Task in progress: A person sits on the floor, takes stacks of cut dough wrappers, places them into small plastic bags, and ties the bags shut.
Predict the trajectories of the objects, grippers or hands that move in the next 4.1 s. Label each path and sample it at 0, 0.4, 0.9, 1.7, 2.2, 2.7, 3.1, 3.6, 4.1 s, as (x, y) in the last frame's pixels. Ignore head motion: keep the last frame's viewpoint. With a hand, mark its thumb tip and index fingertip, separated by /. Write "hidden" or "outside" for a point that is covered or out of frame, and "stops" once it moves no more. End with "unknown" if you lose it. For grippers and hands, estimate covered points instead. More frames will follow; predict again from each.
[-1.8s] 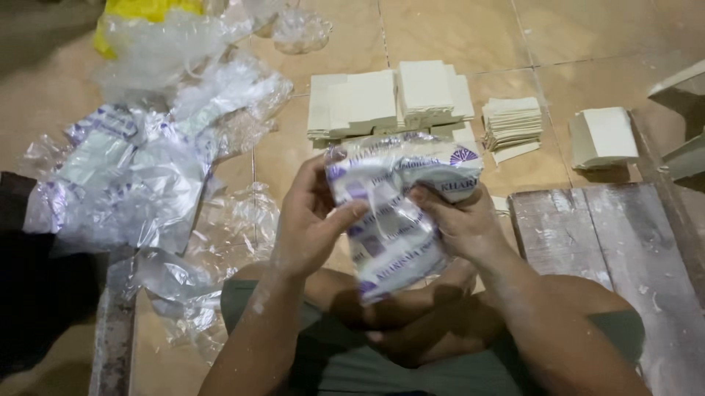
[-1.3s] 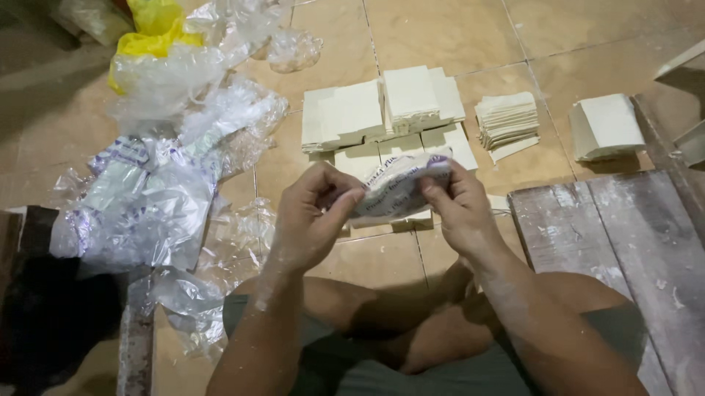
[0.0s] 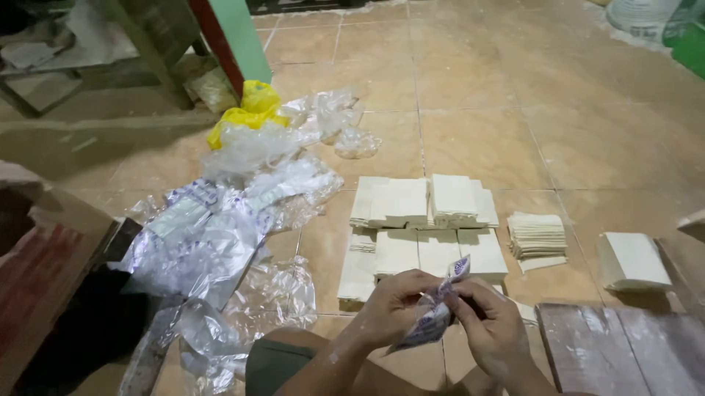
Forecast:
purple-printed plastic packet: (436, 308) (435, 322) (441, 310) (438, 310) (436, 326) (443, 321) (443, 321) (437, 305) (438, 348)
left hand: (441, 305)/(453, 287) (439, 305)/(437, 311) (450, 311)/(452, 292) (430, 299)/(429, 304) (432, 333)/(428, 322) (442, 321)/(430, 317) (436, 312)/(443, 303) (428, 295)/(430, 295) (449, 285)/(448, 313)
right hand: (449, 298)/(441, 295) (445, 303)/(445, 307) (446, 303)/(449, 309) (459, 312)/(461, 310) (458, 312)/(454, 311) (463, 315)/(464, 309) (464, 314)/(460, 302) (452, 312)/(450, 298) (460, 323)/(452, 327)

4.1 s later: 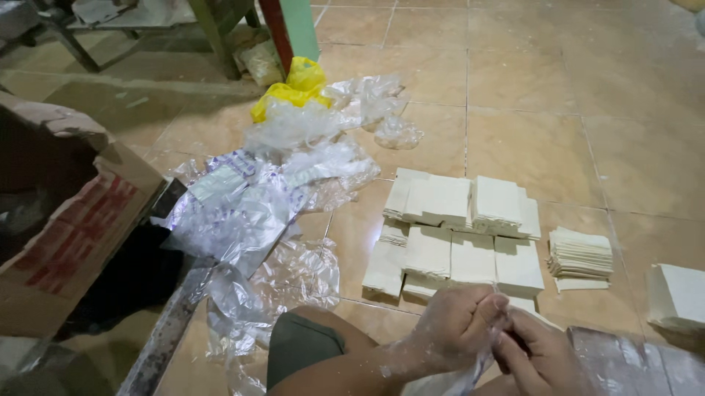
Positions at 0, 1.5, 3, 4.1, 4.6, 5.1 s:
purple-printed plastic packet: (476, 358) (450, 335) (455, 275) (451, 259) (457, 276) (447, 260)
left hand: (502, 296)/(493, 325) (463, 293)/(448, 295) (467, 222)/(459, 237) (460, 210)/(436, 229) (462, 266)/(446, 246) (407, 240)/(411, 243)
right hand: (500, 336)/(490, 338) (469, 290)/(467, 313) (485, 220)/(472, 230) (468, 271)/(472, 268) (476, 263)/(481, 265) (476, 284)/(482, 284)

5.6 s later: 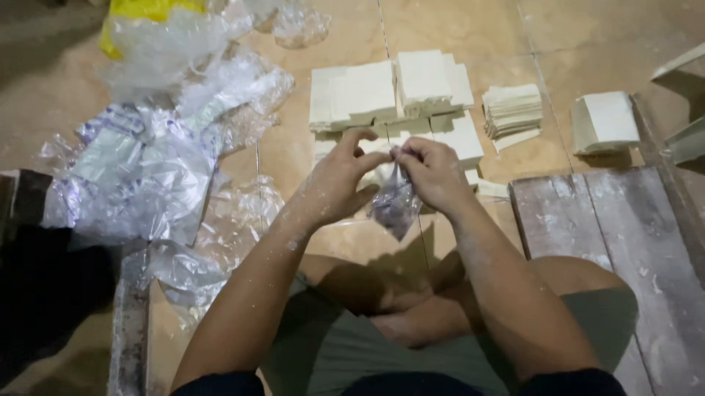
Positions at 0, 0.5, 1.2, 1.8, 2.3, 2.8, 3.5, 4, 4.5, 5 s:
purple-printed plastic packet: (394, 200) (393, 185) (444, 178) (425, 161) (330, 191) (198, 252) (103, 337) stops
stack of clear plastic bags: hidden (386, 171) (313, 166) (384, 221) (369, 256) (369, 256) (397, 240) (398, 243) (386, 259) (386, 259)
small clear plastic bag: hidden hidden hidden hidden hidden hidden hidden (361, 241) (356, 255) (362, 218)
left hand: (372, 189)/(387, 161) (375, 178)/(375, 178) (291, 164)/(291, 166) (334, 228)/(329, 233) (297, 205)/(283, 189) (198, 277)/(196, 275) (367, 247)/(351, 229) (339, 214)/(333, 215) (348, 224)/(343, 220) (297, 171)/(288, 180)
right hand: (396, 158)/(397, 168) (430, 140)/(415, 150) (489, 165)/(485, 175) (476, 118)/(477, 110) (402, 183)/(405, 194) (478, 278)/(503, 270) (407, 248)/(418, 233) (415, 240)/(417, 239) (405, 257)/(394, 237) (432, 215)/(424, 208)

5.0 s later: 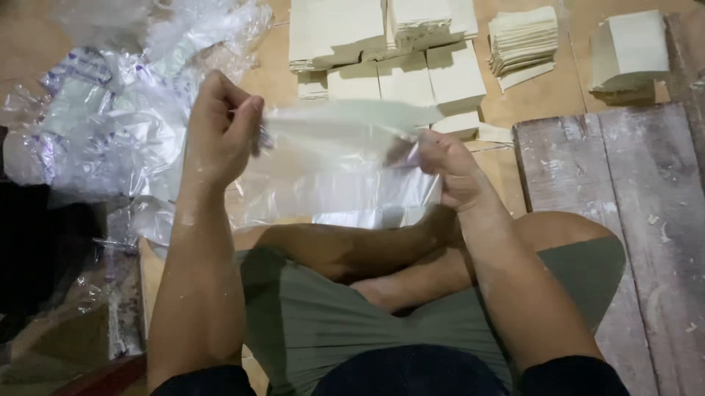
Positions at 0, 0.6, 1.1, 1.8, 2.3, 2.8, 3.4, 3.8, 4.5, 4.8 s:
small clear plastic bag: (336, 154) (393, 163) (383, 179) (386, 177) (390, 181) (385, 186) (391, 182) (395, 173) (373, 166) (392, 175)
left hand: (256, 98)/(245, 108) (394, 176)/(376, 159) (367, 168)/(371, 170) (393, 189)/(384, 163) (369, 169)/(374, 169) (364, 168)/(372, 173) (358, 178)/(363, 175) (404, 195)/(394, 186) (347, 163)/(350, 165) (393, 181)/(395, 180)
right hand: (417, 149)/(409, 142) (386, 156)/(390, 172) (378, 163)/(403, 185) (382, 154)/(385, 174) (380, 163)/(407, 188) (376, 176)/(396, 188) (400, 158)/(398, 186) (377, 173)/(397, 190) (406, 171)/(430, 193) (387, 175)/(403, 178)

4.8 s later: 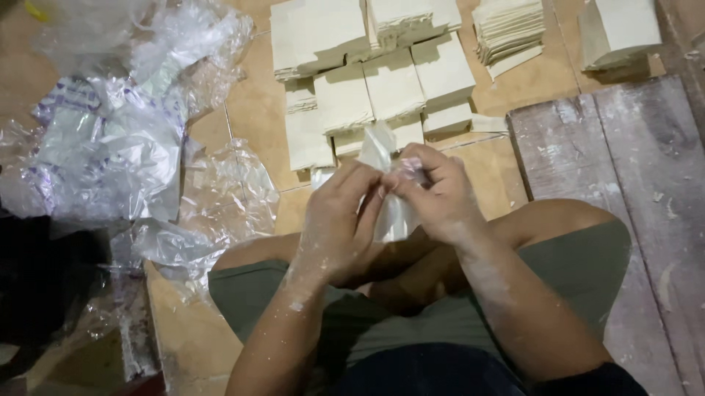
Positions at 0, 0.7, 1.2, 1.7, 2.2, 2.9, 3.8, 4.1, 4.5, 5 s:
small clear plastic bag: (386, 181) (386, 177) (384, 168) (440, 143) (405, 164) (408, 178) (413, 207) (426, 214) (401, 196) (354, 146)
stack of dough wrappers: (344, 99) (344, 99) (344, 99) (344, 99) (345, 93) (330, 96) (349, 153) (398, 188) (389, 185) (356, 158)
left hand: (387, 188)/(389, 187) (360, 172)/(362, 175) (330, 184)/(325, 180) (280, 144)/(270, 145) (345, 91)/(322, 96) (336, 99)/(311, 85) (369, 181)/(312, 132) (404, 212)/(405, 156) (392, 208)/(397, 173) (340, 167)/(332, 155)
right hand: (381, 181)/(398, 183) (400, 186)/(417, 163) (449, 117)/(445, 96) (488, 141)/(472, 128) (424, 150)/(433, 152) (422, 169)/(428, 160) (420, 138)/(420, 155) (429, 129)/(424, 151) (408, 146)/(406, 173) (395, 197)/(403, 211)

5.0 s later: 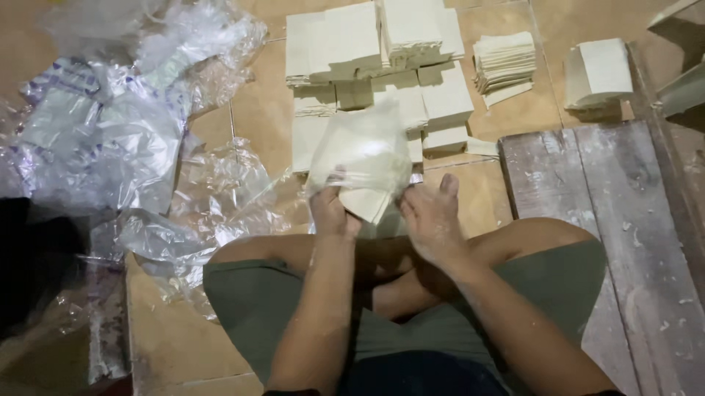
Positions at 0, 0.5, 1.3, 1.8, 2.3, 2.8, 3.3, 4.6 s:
small clear plastic bag: (361, 154) (359, 206) (374, 199) (377, 198) (379, 203) (376, 215) (373, 218) (357, 205)
stack of dough wrappers: (363, 165) (363, 196) (381, 197) (381, 190) (379, 201) (377, 230) (377, 226) (356, 210)
left hand: (346, 173)/(338, 161) (357, 181)/(345, 174) (381, 217)/(372, 204) (378, 214)/(354, 197) (348, 196)/(355, 192) (368, 180)/(383, 175) (371, 198)/(372, 189) (360, 183)/(363, 193)
right hand: (398, 204)/(403, 218) (411, 232)/(401, 248) (371, 234)/(368, 236) (390, 227)/(386, 235) (406, 202)/(402, 212) (377, 208)/(381, 209) (374, 202)/(365, 181) (360, 188)/(364, 179)

